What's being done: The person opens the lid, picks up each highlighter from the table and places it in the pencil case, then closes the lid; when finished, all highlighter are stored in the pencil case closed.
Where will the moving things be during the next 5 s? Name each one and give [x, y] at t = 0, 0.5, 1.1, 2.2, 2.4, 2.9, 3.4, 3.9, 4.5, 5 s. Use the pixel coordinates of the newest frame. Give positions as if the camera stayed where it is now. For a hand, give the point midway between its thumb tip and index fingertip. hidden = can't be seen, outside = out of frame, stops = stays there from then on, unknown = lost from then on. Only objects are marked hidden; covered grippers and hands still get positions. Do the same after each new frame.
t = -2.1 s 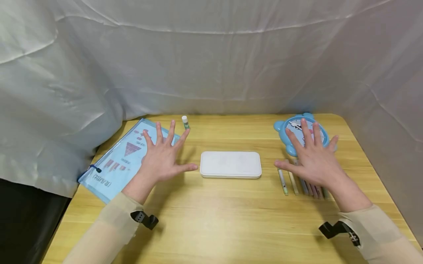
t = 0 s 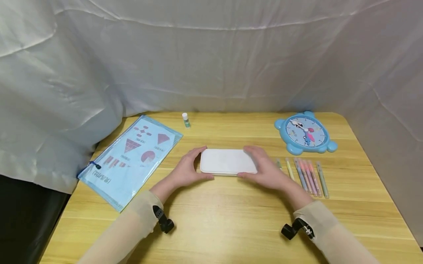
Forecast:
white pencil case: [229, 161] [229, 162] [228, 161] [229, 160] [229, 160] [231, 160] [231, 157] [231, 154] stops
right hand: [242, 161] [240, 161] [239, 162] [241, 157] [242, 155] [248, 148] [254, 143] [257, 133] [257, 128] [256, 128]

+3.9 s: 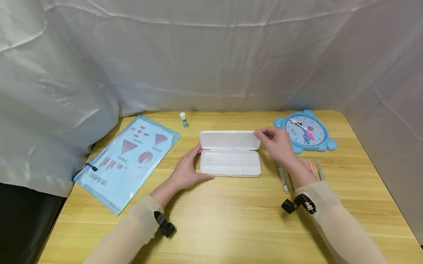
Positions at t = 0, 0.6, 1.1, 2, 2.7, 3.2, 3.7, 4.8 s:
right hand: [256, 132] [256, 128] [256, 127] [256, 128] [256, 128] [256, 128] [256, 129] [284, 141]

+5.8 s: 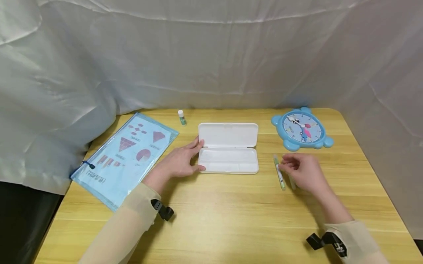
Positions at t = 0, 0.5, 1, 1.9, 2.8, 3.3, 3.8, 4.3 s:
green and white highlighter: [280, 173] [278, 172] [279, 172] [282, 154] [247, 144] [232, 148] [224, 154] [223, 158]
right hand: [281, 162] [277, 169] [279, 177] [286, 162] [253, 147] [236, 149] [230, 155] [229, 157]

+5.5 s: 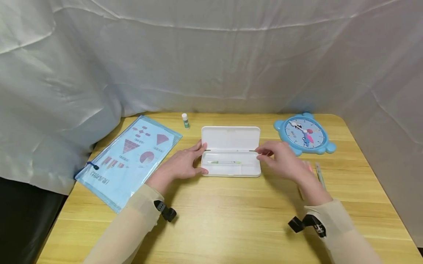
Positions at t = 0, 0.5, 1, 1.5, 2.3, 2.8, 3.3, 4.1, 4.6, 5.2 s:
yellow highlighter: [297, 178] [297, 178] [297, 178] [299, 181] [294, 180] [287, 172] [270, 156] [230, 153] [225, 158] [226, 159]
right hand: [258, 155] [285, 158] [300, 170] [301, 186] [298, 190] [294, 180] [278, 160] [239, 153] [233, 158] [242, 154]

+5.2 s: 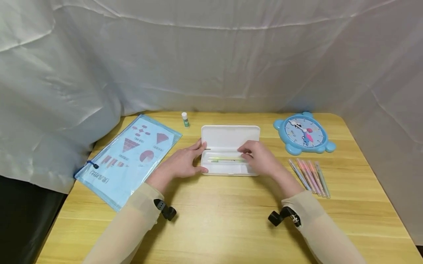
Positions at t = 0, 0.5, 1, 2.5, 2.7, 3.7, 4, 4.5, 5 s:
blue highlighter: [299, 176] [299, 176] [299, 176] [295, 174] [294, 173] [277, 152] [264, 149] [239, 148] [227, 153]
right hand: [241, 153] [269, 151] [292, 160] [298, 181] [298, 179] [284, 154] [268, 150] [243, 150] [233, 154]

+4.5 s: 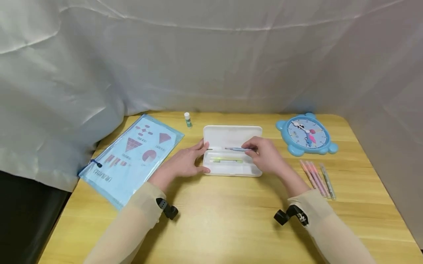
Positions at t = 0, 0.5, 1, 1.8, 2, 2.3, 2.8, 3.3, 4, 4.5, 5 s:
blue highlighter: [241, 149] [229, 153] stops
orange-pink highlighter: [309, 177] [309, 177] [309, 177] [309, 177] [309, 177] [309, 177] [309, 177] [312, 176] [307, 176] [306, 172] [295, 164]
right hand: [245, 150] [235, 154] [235, 156] [246, 154] [258, 154] [279, 154] [304, 168] [313, 182] [309, 184] [311, 178] [298, 168]

